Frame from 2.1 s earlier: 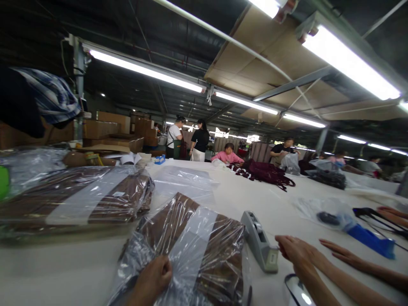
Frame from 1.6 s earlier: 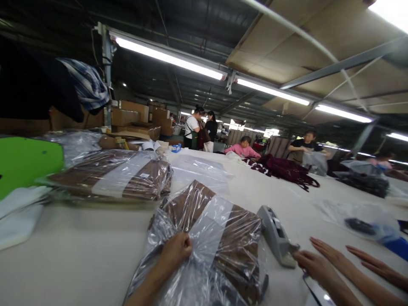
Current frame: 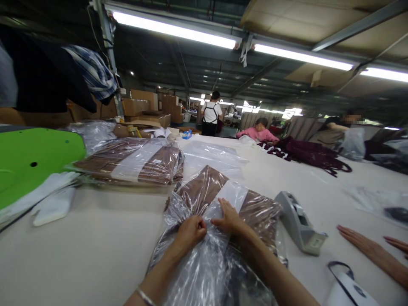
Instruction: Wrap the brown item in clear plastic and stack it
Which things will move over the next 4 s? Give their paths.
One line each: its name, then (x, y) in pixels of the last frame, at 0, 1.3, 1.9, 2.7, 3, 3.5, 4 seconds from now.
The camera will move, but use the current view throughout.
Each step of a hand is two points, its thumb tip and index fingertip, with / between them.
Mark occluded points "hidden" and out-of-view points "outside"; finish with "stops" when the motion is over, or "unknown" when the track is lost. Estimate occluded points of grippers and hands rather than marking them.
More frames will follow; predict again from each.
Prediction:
brown tote bags in clear plastic wrap: (218, 234) (216, 223) (216, 235) (216, 233) (218, 235) (219, 235) (212, 233)
left hand: (201, 231)/(205, 232) (202, 227)/(201, 224) (202, 232)/(203, 227) (201, 225)/(203, 224) (201, 225)/(204, 221) (204, 223)/(204, 222) (182, 210)/(185, 209)
right hand: (214, 227)/(219, 201) (328, 231)/(333, 242) (232, 233)/(231, 227) (208, 229)/(211, 224) (209, 229)/(214, 226) (215, 235)/(221, 227) (194, 202)/(200, 190)

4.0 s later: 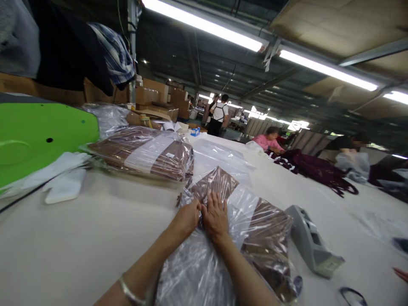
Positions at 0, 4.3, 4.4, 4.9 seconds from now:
brown tote bags in clear plastic wrap: (224, 238) (212, 259) (217, 266) (212, 263)
left hand: (194, 210)/(198, 210) (180, 276)/(184, 259) (199, 286)/(203, 272) (274, 301)/(276, 300)
right hand: (205, 203)/(211, 192) outside outside/(326, 303) outside/(290, 285)

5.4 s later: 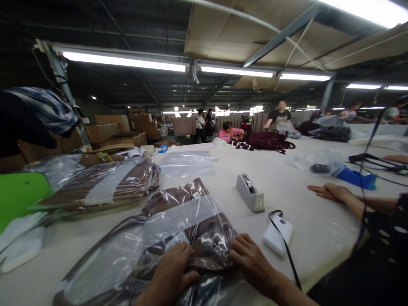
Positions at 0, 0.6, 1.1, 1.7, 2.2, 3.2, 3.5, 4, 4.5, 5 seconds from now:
brown tote bags in clear plastic wrap: (167, 242) (166, 245) (161, 248) (168, 245) (167, 240) (158, 247) (159, 246) (158, 246) (156, 247) (157, 244)
left hand: (193, 275)/(194, 263) (186, 262)/(185, 265) (182, 273)/(190, 273) (222, 262)/(231, 262) (228, 264)/(237, 251) (224, 283)/(227, 273) (225, 284)/(233, 274) (227, 283)/(233, 272) (221, 282)/(231, 271) (220, 287)/(230, 272)
right hand: (229, 256)/(232, 262) (210, 261)/(211, 251) (225, 244)/(226, 249) (245, 261)/(243, 251) (245, 253)/(240, 245) (231, 268)/(226, 264) (239, 271)/(238, 258) (241, 275)/(247, 271) (249, 297)/(247, 286) (237, 265)/(236, 267)

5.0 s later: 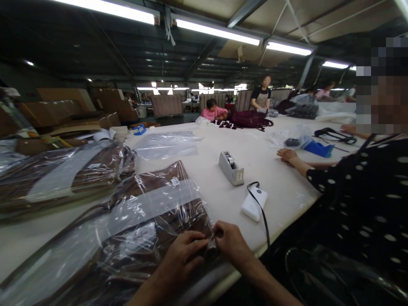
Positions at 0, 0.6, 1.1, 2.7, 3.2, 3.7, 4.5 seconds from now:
brown tote bags in clear plastic wrap: (127, 234) (126, 237) (112, 244) hidden hidden (123, 229) (120, 241)
left hand: (200, 260)/(209, 245) (203, 267)/(211, 249) (191, 256)/(197, 235) unknown
right hand: (216, 238)/(215, 239) (215, 239)/(219, 231) (196, 230)/(200, 227) (240, 160)/(243, 166) (241, 161)/(242, 165) (246, 178)/(250, 179) (207, 230)/(217, 239)

